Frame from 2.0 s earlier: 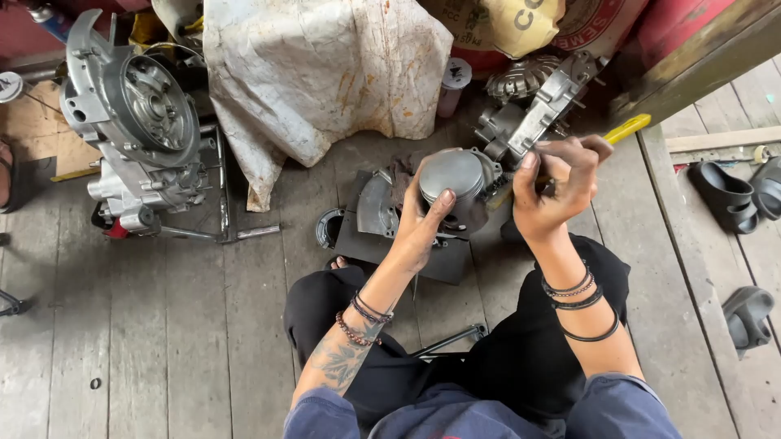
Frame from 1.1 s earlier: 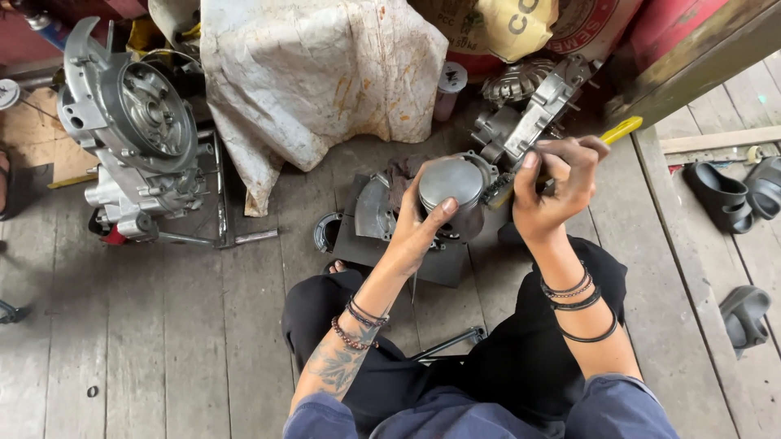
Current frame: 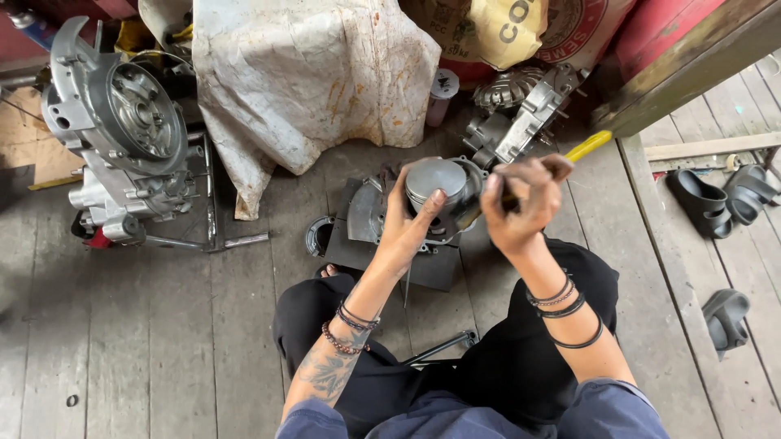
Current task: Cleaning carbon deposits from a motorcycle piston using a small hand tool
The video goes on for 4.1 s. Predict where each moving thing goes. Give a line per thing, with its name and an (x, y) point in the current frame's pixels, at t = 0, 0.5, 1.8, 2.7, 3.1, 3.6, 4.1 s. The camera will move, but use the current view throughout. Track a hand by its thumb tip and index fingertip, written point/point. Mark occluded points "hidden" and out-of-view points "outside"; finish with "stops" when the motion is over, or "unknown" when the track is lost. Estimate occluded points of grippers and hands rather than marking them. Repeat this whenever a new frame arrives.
silver metal piston: (437, 188) (437, 188) (429, 190) (423, 200) (424, 202) (431, 202) (418, 198)
yellow-handled wire brush: (533, 180) (529, 177) (523, 178) (504, 190) (501, 193) (510, 189) (497, 192)
left hand: (445, 194)/(437, 164) (456, 173)/(413, 155) (443, 168)/(405, 151) (418, 165)/(403, 168) (420, 164)/(408, 162) (421, 178)/(413, 172) (389, 168)/(418, 152)
right hand: (489, 172)/(498, 168) (483, 172)/(495, 168) (471, 175)/(486, 182) (460, 190)/(466, 188) (461, 195)/(465, 186) (475, 181)/(476, 188) (455, 192)/(458, 184)

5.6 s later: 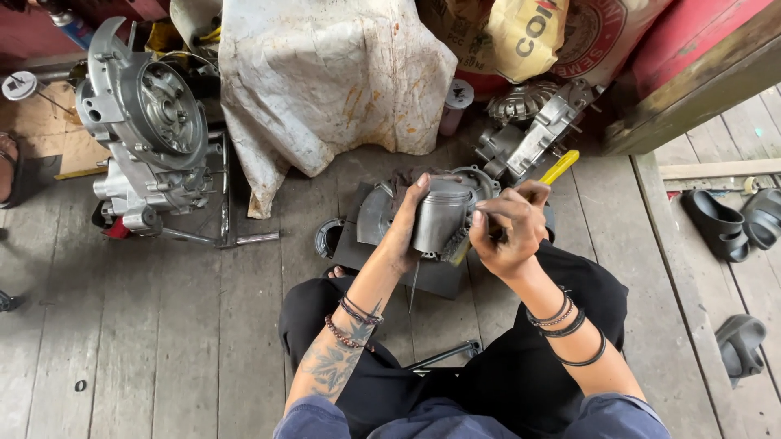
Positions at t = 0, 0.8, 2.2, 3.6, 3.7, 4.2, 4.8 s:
silver metal piston: (442, 216) (445, 226) (431, 205) (437, 195) (436, 198) stops
yellow-handled wire brush: (512, 206) (529, 195) (500, 199) (498, 176) (501, 172) (496, 199) (529, 172)
left hand: (427, 172)/(457, 176) (446, 180)/(451, 189) (433, 153)/(413, 168) (409, 161)/(424, 170) (409, 161)/(425, 172) (418, 165)/(431, 162) (426, 184)/(409, 180)
right hand: (473, 209)/(479, 205) (494, 188)/(502, 183) (461, 196)/(462, 189) (487, 174)/(498, 147) (486, 172)/(497, 152) (475, 200)/(476, 179) (479, 192)/(485, 181)

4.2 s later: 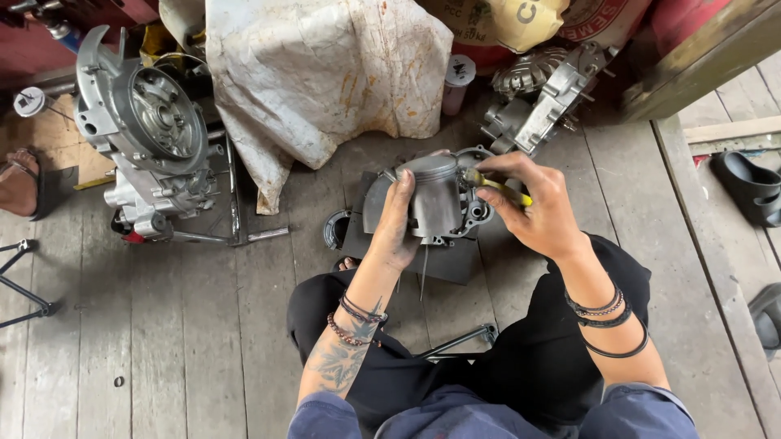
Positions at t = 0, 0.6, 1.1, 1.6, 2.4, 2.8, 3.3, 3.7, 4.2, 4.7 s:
yellow-handled wire brush: (499, 188) (532, 157) (534, 161) (530, 171) (540, 163) (538, 167) (527, 179) (532, 176) (542, 169) (548, 165)
left hand: (414, 157)/(431, 152) (424, 175)/(410, 171) (445, 171)/(417, 144) (441, 189)/(436, 153) (429, 175)/(415, 141) (428, 175)/(412, 139) (436, 179)/(419, 142) (435, 187)/(420, 145) (431, 192)/(433, 154) (425, 183)/(430, 152)
right hand: (477, 190)/(477, 167) (480, 181)/(486, 169) (475, 187)/(481, 175) (470, 200)/(475, 187) (478, 185)/(483, 176) (473, 188)/(481, 180) (469, 203)/(469, 197) (471, 201)/(474, 193) (482, 192)/(482, 182) (485, 186)/(489, 173)

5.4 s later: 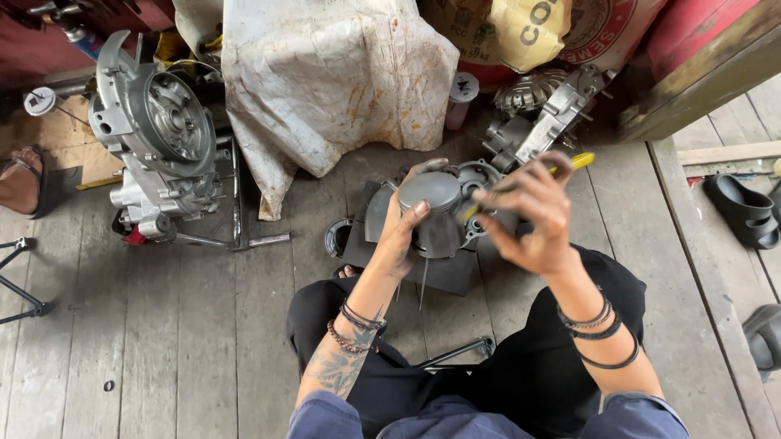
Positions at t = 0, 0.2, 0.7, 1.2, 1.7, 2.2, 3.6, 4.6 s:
silver metal piston: (433, 211) (433, 211) (433, 224) (437, 228) (435, 228) stops
left hand: (426, 203)/(447, 159) (423, 205)/(446, 159) (419, 225)/(458, 163) (427, 240)/(462, 156) (425, 236)/(458, 152) (427, 239)/(451, 151) (425, 244)/(458, 158) (430, 235)/(452, 152)
right hand: (469, 213)/(471, 199) (474, 229)/(473, 208) (486, 212)/(506, 187) (491, 234)/(507, 197) (481, 249)/(505, 210) (481, 239)/(503, 198) (486, 222)/(511, 190) (481, 228)/(502, 193)

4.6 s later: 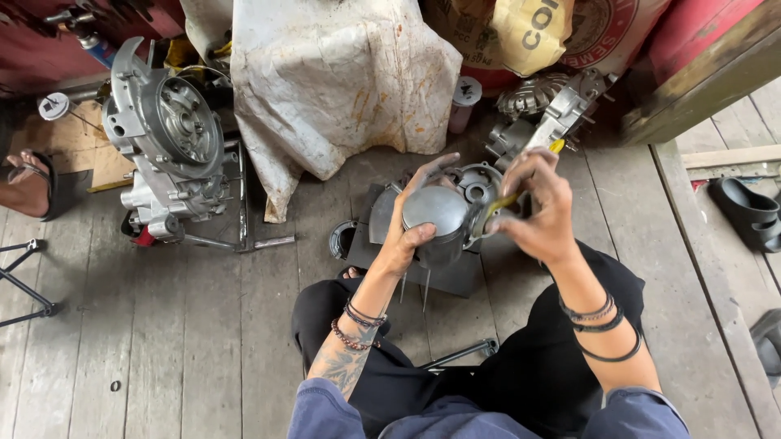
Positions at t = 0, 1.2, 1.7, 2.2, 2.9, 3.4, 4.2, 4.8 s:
silver metal piston: (436, 222) (430, 212) (425, 208) (423, 205) (435, 200) (429, 197) stops
yellow-handled wire brush: (516, 189) (519, 186) (502, 205) (504, 202) (518, 189) (510, 194) (513, 189) (514, 187)
left hand: (434, 232)/(457, 152) (435, 217)/(434, 148) (431, 210)/(425, 147) (427, 206)/(421, 148) (443, 187)/(435, 155) (439, 180)/(420, 155) (442, 186)/(422, 155) (446, 189)/(425, 157)
right hand: (485, 227)/(506, 193) (473, 222)/(506, 188) (449, 255)/(483, 219) (453, 247)/(483, 214) (469, 215)/(499, 194) (452, 221)/(481, 200) (456, 224)/(485, 195) (466, 213)/(493, 189)

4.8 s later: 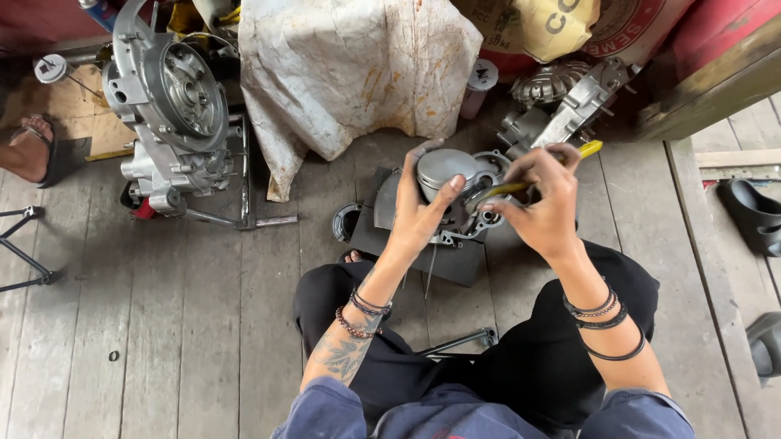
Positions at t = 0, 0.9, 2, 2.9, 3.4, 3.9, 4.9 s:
silver metal piston: (448, 182) (432, 174) (435, 173) (436, 183) (433, 186) (425, 186) (441, 198)
yellow-handled wire brush: (532, 178) (515, 185) (499, 188) (519, 159) (519, 156) (502, 168) (520, 165)
left hand: (462, 177)/(440, 142) (431, 156)/(419, 133) (440, 163)/(425, 135) (419, 157)/(428, 130) (410, 167)/(427, 128) (392, 174)/(422, 120) (426, 201)/(448, 132)
right hand: (480, 203)/(509, 179) (454, 227)/(482, 190) (442, 233)/(470, 193) (493, 147)/(499, 156) (484, 143)/(498, 151) (480, 154)/(485, 150) (493, 156)/(501, 164)

